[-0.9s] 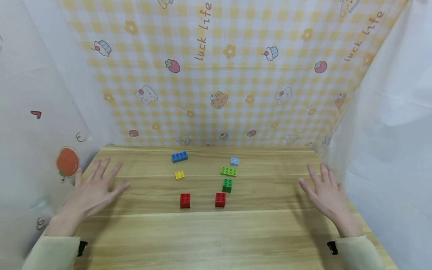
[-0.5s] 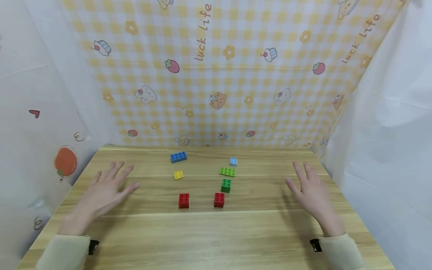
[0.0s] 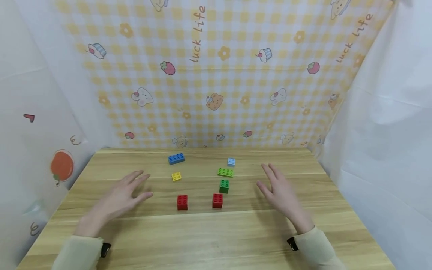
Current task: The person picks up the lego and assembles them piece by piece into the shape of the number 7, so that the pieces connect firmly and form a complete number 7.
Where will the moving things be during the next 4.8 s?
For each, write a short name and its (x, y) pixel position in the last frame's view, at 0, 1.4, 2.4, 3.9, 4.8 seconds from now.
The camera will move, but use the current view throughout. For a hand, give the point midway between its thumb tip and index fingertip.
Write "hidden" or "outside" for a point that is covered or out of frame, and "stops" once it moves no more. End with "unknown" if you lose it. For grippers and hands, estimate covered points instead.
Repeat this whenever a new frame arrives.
red square lego brick: (217, 200) (217, 200) (217, 200) (195, 196) (184, 195)
left hand: (146, 185) (174, 198) (180, 205) stops
right hand: (259, 175) (218, 198) (213, 202) (191, 200) (181, 197)

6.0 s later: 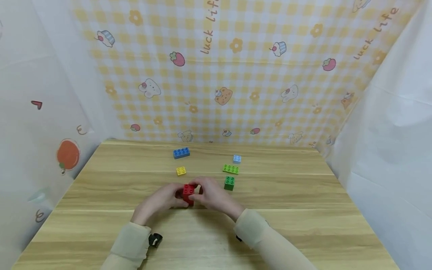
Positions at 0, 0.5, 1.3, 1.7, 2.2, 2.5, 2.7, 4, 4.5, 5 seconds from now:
dark green square lego brick: (229, 183) (229, 183) (229, 183) (229, 183) (229, 183) (228, 184) (229, 184) (228, 180) (215, 180) (207, 182)
right hand: (185, 194) (185, 195) (186, 196) (197, 191) (228, 179) (227, 181) (227, 182) (226, 180) (213, 181) (204, 183)

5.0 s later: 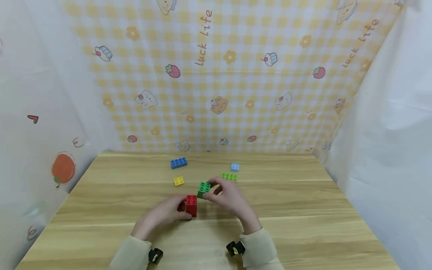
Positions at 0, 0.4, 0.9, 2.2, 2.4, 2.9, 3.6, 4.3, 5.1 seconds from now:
dark green square lego brick: (204, 190) (201, 192) (194, 195) (192, 199) stops
right hand: (202, 191) (197, 193) (191, 197) (187, 199) (187, 199) (187, 198) (187, 198) (188, 198) (205, 189)

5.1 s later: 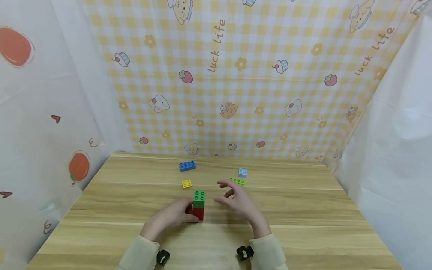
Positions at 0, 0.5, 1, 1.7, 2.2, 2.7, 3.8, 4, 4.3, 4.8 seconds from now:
lime green long lego plate: (237, 181) (237, 181) (237, 182) (236, 182) (237, 183) (236, 182) (216, 175) (209, 179) (200, 185) (195, 192)
left hand: (197, 217) (197, 217) (197, 216) (198, 215) (198, 216) (198, 215) (197, 216) (197, 216) (198, 214) (199, 208)
right hand: (213, 192) (227, 184) (235, 181) (236, 184) (236, 186) (234, 185) (214, 179) (208, 183) (198, 190) (194, 194)

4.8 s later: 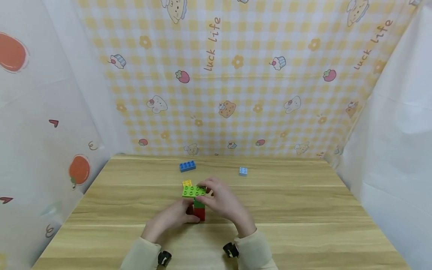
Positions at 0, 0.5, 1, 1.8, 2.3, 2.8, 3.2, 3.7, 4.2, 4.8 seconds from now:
left hand: (199, 208) (199, 207) (199, 208) (200, 209) (196, 210) (182, 195) (180, 187) stops

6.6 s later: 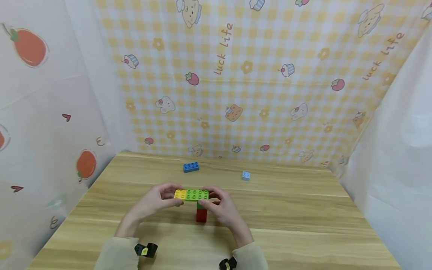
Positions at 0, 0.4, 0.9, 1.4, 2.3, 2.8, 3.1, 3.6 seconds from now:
right hand: (197, 198) (197, 197) (197, 197) (198, 196) (197, 196) (197, 197) (198, 196) (209, 177)

